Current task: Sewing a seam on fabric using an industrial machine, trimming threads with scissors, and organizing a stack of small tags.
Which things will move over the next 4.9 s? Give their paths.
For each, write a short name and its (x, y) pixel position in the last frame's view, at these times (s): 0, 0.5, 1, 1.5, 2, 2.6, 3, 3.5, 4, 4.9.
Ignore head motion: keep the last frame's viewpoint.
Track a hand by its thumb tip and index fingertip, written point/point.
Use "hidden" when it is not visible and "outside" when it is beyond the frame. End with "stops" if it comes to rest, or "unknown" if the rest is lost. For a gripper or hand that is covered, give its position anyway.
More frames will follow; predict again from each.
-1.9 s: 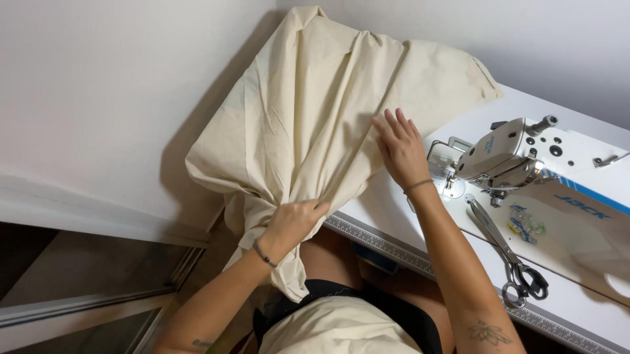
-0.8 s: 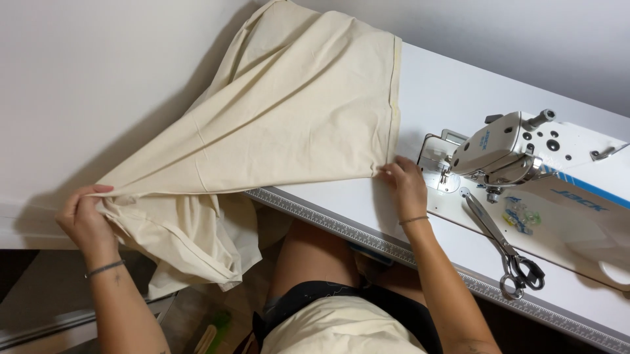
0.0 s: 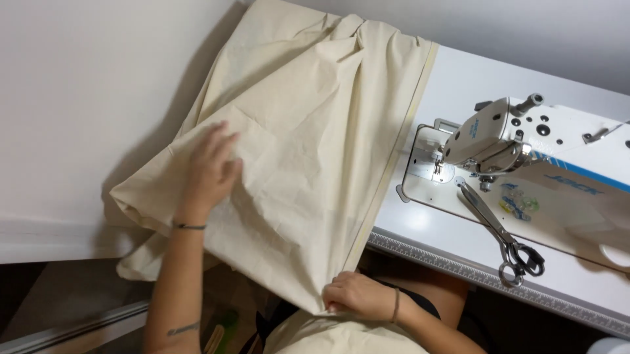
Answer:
cream hemmed fabric panel: (290, 157) (301, 160) (304, 162) (301, 162) (302, 165) (294, 156) (294, 131) (307, 114) stops
black-handled metal scissors: (505, 238) (505, 238) (505, 238) (505, 238) (505, 238) (505, 238) (505, 238) (505, 238) (505, 238) (417, 213)
left hand: (231, 167)/(230, 138) (296, 188)/(287, 191) (255, 147)/(252, 130) (151, 167)/(151, 175) (257, 139)/(240, 115) (345, 171)/(344, 140) (414, 176)/(422, 151) (417, 195)/(411, 166) (404, 194)/(396, 168) (372, 217)/(378, 184)
right hand: (327, 309)/(331, 312) (376, 189)/(391, 164) (375, 237)/(373, 232) (384, 283)/(388, 282) (365, 203)/(386, 172) (369, 213)/(398, 181) (371, 226)/(397, 193) (391, 258)/(399, 232) (442, 239)/(451, 224) (422, 227)/(423, 208)

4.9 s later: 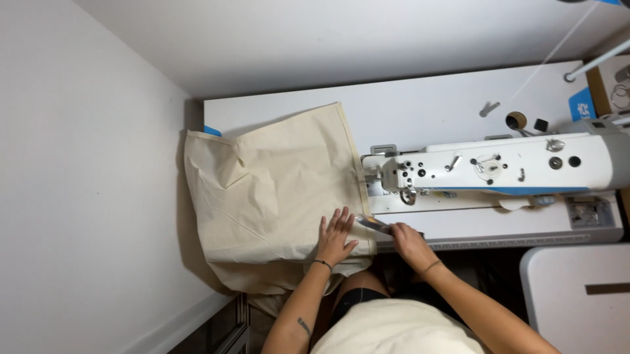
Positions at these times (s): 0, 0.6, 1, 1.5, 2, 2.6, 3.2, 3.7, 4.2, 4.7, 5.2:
black-handled metal scissors: (386, 228) (317, 181) (325, 191) stops
left hand: (358, 242)/(353, 218) (296, 225)/(276, 214) (365, 242)/(363, 228) outside outside outside outside outside outside outside outside
right hand: (393, 235)/(388, 222) (329, 194)/(327, 178) (400, 254)/(396, 245) outside outside outside outside outside outside outside outside

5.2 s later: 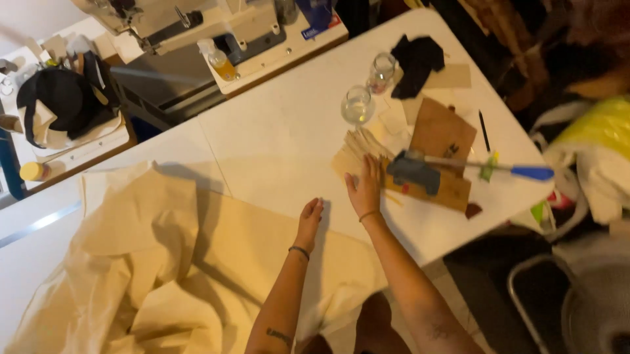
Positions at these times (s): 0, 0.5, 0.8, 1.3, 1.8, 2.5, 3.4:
stack of small cream fabric tags: (359, 155) (340, 158) (316, 184) outside outside outside outside
left hand: (321, 205)/(318, 203) (336, 154)/(331, 167) (309, 193)/(307, 193) outside outside outside outside
right hand: (346, 176)/(364, 159) (338, 168)/(351, 153) (315, 206)/(308, 188) outside outside outside outside

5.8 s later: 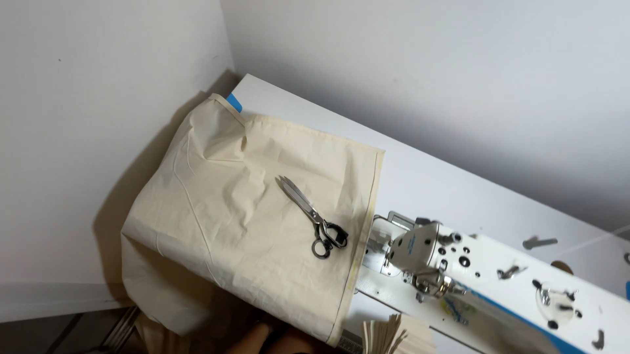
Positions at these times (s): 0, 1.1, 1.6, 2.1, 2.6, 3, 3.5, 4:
stack of small cream fabric tags: (396, 336) outside outside (399, 286) (391, 300) (404, 314) (406, 315) (424, 329)
left hand: (308, 278)/(305, 262) (255, 233)/(243, 197) (253, 234)/(242, 198) (256, 230)/(245, 201) (398, 325)/(372, 280) (403, 338)/(387, 273) (402, 336)/(393, 276) (415, 347)/(421, 294)
right hand: (406, 310)/(405, 283) outside/(484, 353) outside (382, 290)/(425, 292) (385, 317)/(412, 302) (434, 315)/(459, 304) (438, 286)/(447, 286) (452, 293)/(456, 300)

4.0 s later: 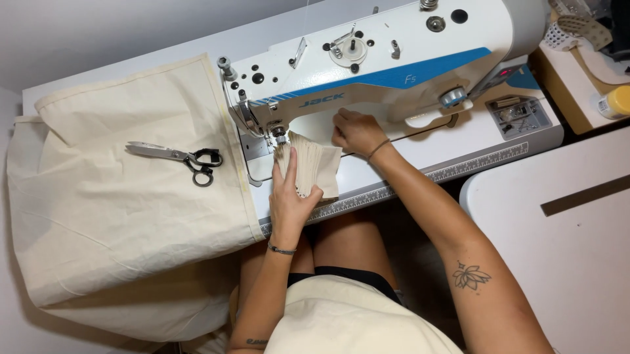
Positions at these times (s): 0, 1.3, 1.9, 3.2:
stack of small cream fabric tags: (311, 169) (315, 178) (333, 177) (550, 229)
left hand: (314, 188)/(289, 146) (308, 193)/(294, 156) (327, 189)/(315, 153) (536, 236)/(537, 188)
right hand: (336, 126)/(343, 129) (363, 136)/(378, 122) (413, 149)/(423, 147) (588, 248)/(597, 252)

